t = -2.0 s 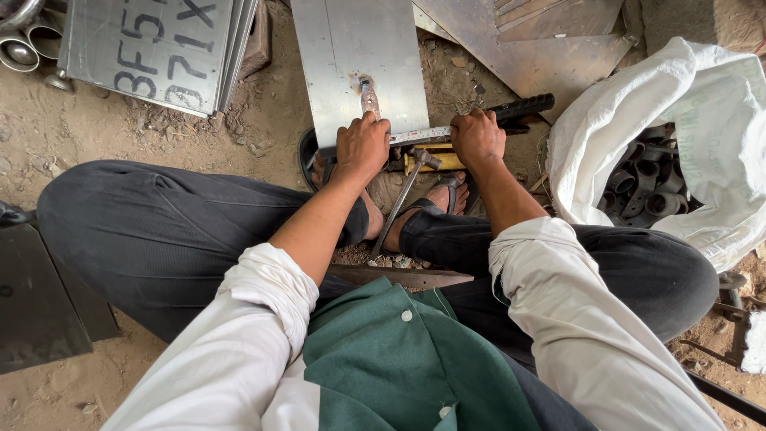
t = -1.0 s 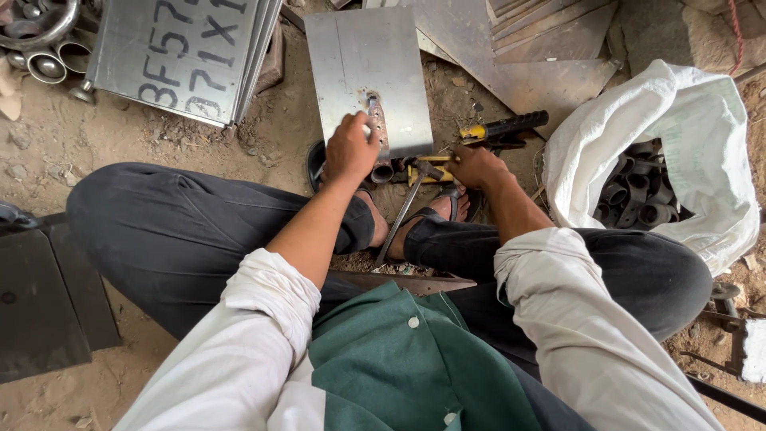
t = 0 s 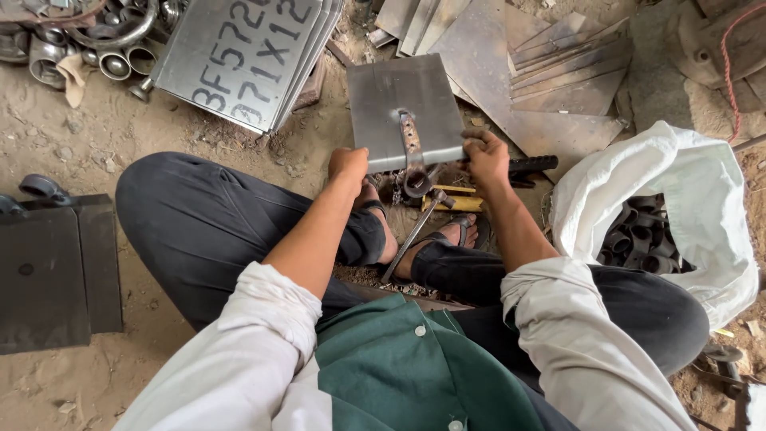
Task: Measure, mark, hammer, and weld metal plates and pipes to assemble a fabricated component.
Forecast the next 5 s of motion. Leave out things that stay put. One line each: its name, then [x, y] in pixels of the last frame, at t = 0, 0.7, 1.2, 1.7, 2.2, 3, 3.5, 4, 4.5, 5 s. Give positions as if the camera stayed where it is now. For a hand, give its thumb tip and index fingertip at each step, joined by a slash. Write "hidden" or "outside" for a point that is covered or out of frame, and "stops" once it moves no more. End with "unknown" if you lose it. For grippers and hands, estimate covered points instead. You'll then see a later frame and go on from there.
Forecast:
steel plate with pipe-ring bracket: [406, 114] [430, 117] [438, 129] [452, 116] [432, 93] [400, 130] stops
yellow and black welding electrode holder: [521, 166] [521, 166] [521, 166] [521, 166] [521, 166] [521, 166] [509, 176] [503, 181] [516, 147] [409, 163]
left hand: [366, 150]/[363, 160] [347, 105]/[349, 121] [340, 99]/[346, 102] [416, 123]/[429, 96] [377, 68]/[375, 64] [345, 134]/[342, 135] [343, 140]/[312, 133] [340, 150]/[307, 129] stops
right hand: [464, 144]/[466, 131] [495, 128]/[504, 108] [504, 124]/[505, 113] [496, 119]/[507, 104] [556, 102]/[592, 70] [554, 107]/[571, 84] [501, 185]/[516, 162] [500, 193]/[501, 171] [500, 144]/[503, 143] [410, 146]/[400, 151]

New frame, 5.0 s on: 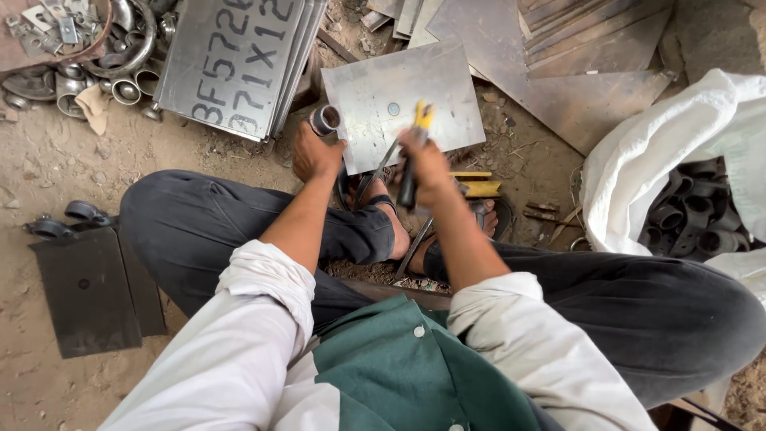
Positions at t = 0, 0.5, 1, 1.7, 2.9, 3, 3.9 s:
yellow and black welding electrode holder: [414, 151] [386, 155] [397, 147] [372, 149] [369, 145] stops
right hand: [410, 134]/[402, 140] [374, 154]/[380, 150] [380, 149]/[391, 146] [359, 157]/[371, 160] [357, 156]/[370, 157] [357, 156]/[370, 158] [353, 153]/[371, 151]

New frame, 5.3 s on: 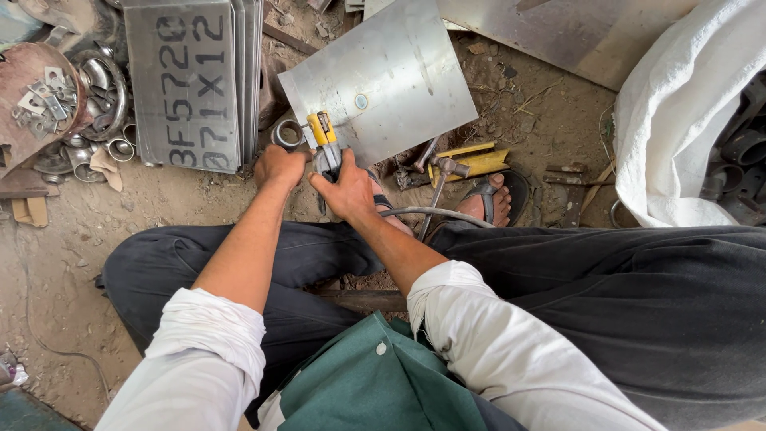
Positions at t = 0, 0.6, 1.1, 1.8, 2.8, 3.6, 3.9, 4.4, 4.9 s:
left hand: [313, 155]/[296, 164] [311, 152]/[287, 154] [306, 154]/[288, 155] [305, 154]/[287, 154] stops

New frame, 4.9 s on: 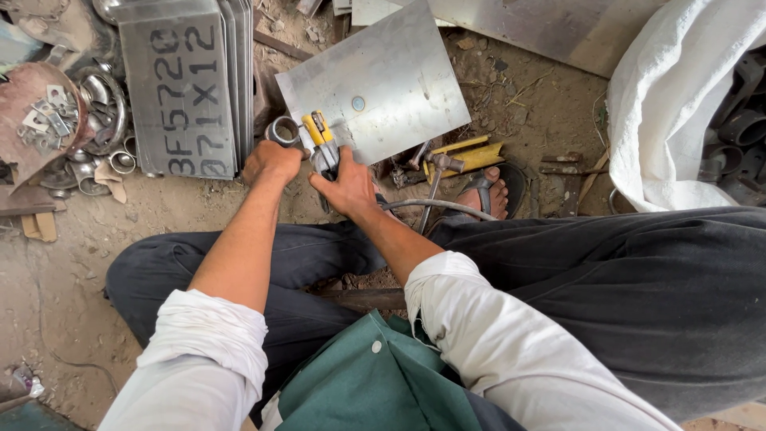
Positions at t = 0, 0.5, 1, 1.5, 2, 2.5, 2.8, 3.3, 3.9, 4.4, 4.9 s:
yellow and black welding electrode holder: [326, 150] [327, 148] [334, 144] [335, 142] [333, 141] [335, 140] [334, 142] [333, 142] [333, 139] [332, 141] [343, 141]
left hand: [304, 153]/[278, 156] [306, 153]/[280, 159] [309, 156]/[265, 145] [307, 149]/[282, 136] [308, 153]/[273, 140] [312, 156]/[279, 138] [310, 156]/[280, 140] [305, 157]/[284, 139] [310, 150]/[283, 136] [306, 155]/[287, 136] [308, 156]/[289, 138]
right hand: [312, 175]/[341, 155] [313, 175]/[342, 155] [319, 171]/[348, 149] [318, 170]/[348, 147] [317, 169]/[349, 144] [317, 169]/[348, 146] [318, 173]/[348, 151] [316, 173]/[347, 150] [318, 167]/[350, 143] [318, 173]/[347, 146] [328, 163]/[345, 151]

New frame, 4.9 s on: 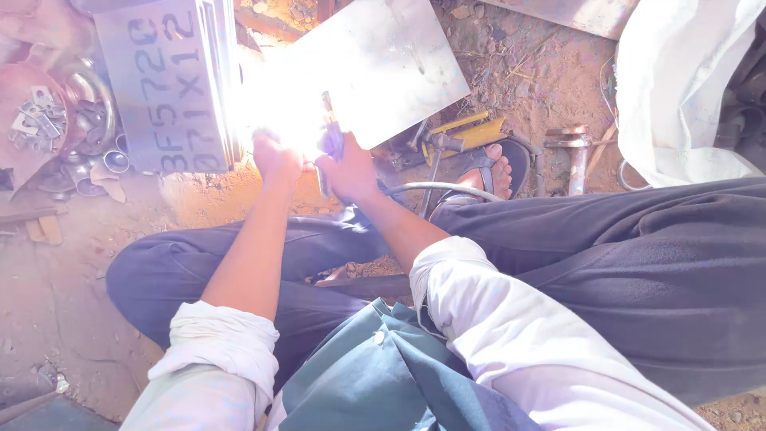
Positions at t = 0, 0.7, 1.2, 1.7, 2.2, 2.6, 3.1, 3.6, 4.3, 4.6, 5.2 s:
yellow and black welding electrode holder: [332, 133] [329, 124] [323, 129] [322, 130] [320, 131] [323, 126] [315, 124] stops
left hand: [298, 151]/[277, 133] [304, 139]/[277, 122] [300, 142]/[275, 126] [304, 141]/[275, 130] [305, 140]/[274, 126] [304, 139]/[273, 123] [298, 128]/[277, 120] stops
right hand: [318, 158]/[335, 144] [314, 152]/[343, 131] [308, 160]/[335, 139] [306, 160]/[330, 137] [305, 161]/[333, 137] [306, 156]/[334, 135] stops

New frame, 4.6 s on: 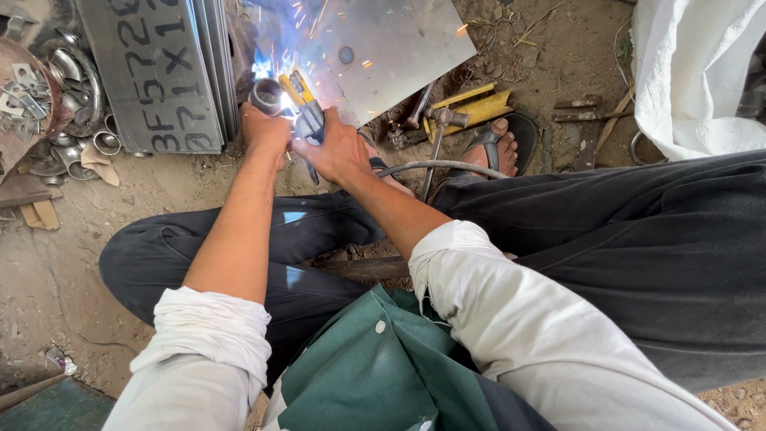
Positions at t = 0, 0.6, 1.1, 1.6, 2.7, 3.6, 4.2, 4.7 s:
yellow and black welding electrode holder: [309, 110] [307, 111] [307, 112] [310, 113] [345, 57] [510, 22] [605, 1] outside
left hand: [289, 124]/[267, 105] [289, 118]/[269, 102] [290, 119]/[269, 107] [290, 120]/[270, 106] [300, 123]/[274, 104] [333, 117]/[288, 70] [423, 213]/[421, 166] [432, 216]/[428, 168]
right hand: [295, 144]/[326, 123] [294, 146]/[327, 122] [293, 147]/[326, 124] [295, 148]/[329, 125] [320, 90]/[354, 80] unknown

